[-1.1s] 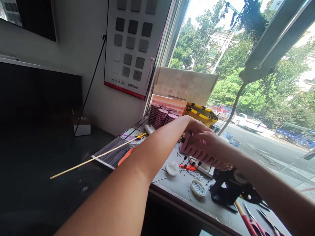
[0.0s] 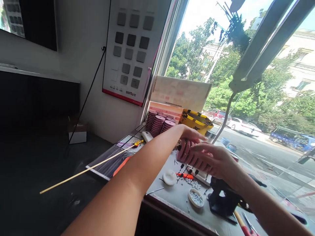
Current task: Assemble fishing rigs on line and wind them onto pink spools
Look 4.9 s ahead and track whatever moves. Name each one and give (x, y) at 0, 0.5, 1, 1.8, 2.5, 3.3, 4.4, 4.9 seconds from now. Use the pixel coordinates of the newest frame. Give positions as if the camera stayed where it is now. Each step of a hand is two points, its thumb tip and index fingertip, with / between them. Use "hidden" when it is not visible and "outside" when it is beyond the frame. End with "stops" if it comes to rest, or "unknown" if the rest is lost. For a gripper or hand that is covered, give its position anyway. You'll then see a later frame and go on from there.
row of pink spools: (197, 156) (202, 154) (205, 156) (204, 154) (205, 153) (203, 154) (203, 153) (205, 156)
right hand: (192, 153)/(188, 153) (212, 183)/(215, 194) (197, 197)/(193, 199) (178, 184)/(178, 183) (230, 164)/(226, 164) (222, 164)/(220, 167) (220, 166)/(221, 170) (214, 179)/(211, 182)

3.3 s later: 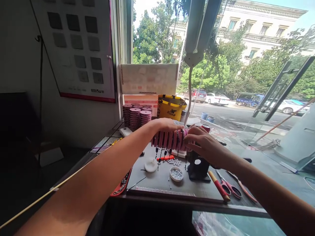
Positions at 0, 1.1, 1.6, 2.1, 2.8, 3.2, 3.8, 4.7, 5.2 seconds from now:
left hand: (187, 127)/(174, 132) (188, 127)/(175, 133) (187, 129)/(180, 131) (188, 133)/(188, 131) (187, 132)/(188, 130) (188, 133)/(189, 131) (187, 133)/(194, 131) (187, 133)/(196, 133) (183, 127)/(191, 127)
right hand: (185, 144)/(185, 147) (185, 146)/(186, 150) (181, 160)/(179, 164) unknown

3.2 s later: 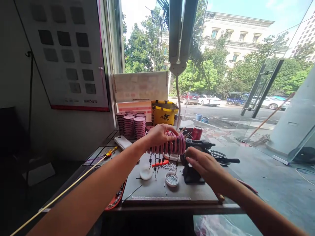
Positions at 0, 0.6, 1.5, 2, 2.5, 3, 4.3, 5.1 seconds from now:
left hand: (178, 139)/(179, 137) (177, 140)/(184, 137) (177, 139)/(185, 138) (174, 134)/(182, 133) (175, 134)/(182, 134) (175, 134)/(180, 134) (175, 134)/(176, 135) (172, 136)/(176, 134)
right hand: (185, 162)/(185, 167) (189, 142)/(191, 148) (188, 139)/(187, 144) (187, 144)/(187, 149) (185, 145)/(183, 148) (187, 145)/(187, 149) (158, 176)/(156, 174) (156, 177)/(155, 174)

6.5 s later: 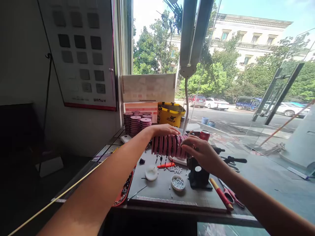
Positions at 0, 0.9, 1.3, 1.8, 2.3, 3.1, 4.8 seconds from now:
row of pink spools: (171, 146) (172, 146) (172, 146) (171, 146) (171, 146) (171, 146) (172, 138)
right hand: (183, 145)/(183, 150) (182, 142)/(181, 146) (179, 143)/(179, 146) (178, 144)/(178, 147) (179, 143)/(179, 146) (177, 144)/(177, 147) (181, 183)/(179, 177)

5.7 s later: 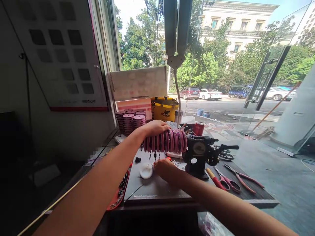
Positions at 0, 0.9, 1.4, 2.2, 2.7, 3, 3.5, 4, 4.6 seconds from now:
right hand: (156, 176)/(154, 171) (158, 174)/(156, 169) (154, 169)/(156, 172) (170, 138)/(169, 140) (170, 142)/(169, 143) (170, 143)/(169, 145) (172, 144)/(170, 146) (172, 144)/(171, 147) (173, 145)/(173, 147)

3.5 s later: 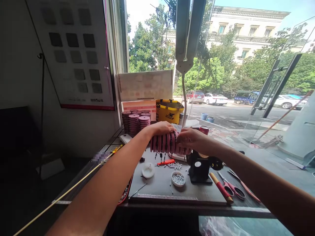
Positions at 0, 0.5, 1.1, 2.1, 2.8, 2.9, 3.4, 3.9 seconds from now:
left hand: (177, 132)/(176, 132) (178, 132)/(176, 132) (178, 132)/(176, 132) (179, 132)/(177, 131) (185, 135)/(180, 137) (186, 134)/(178, 138) stops

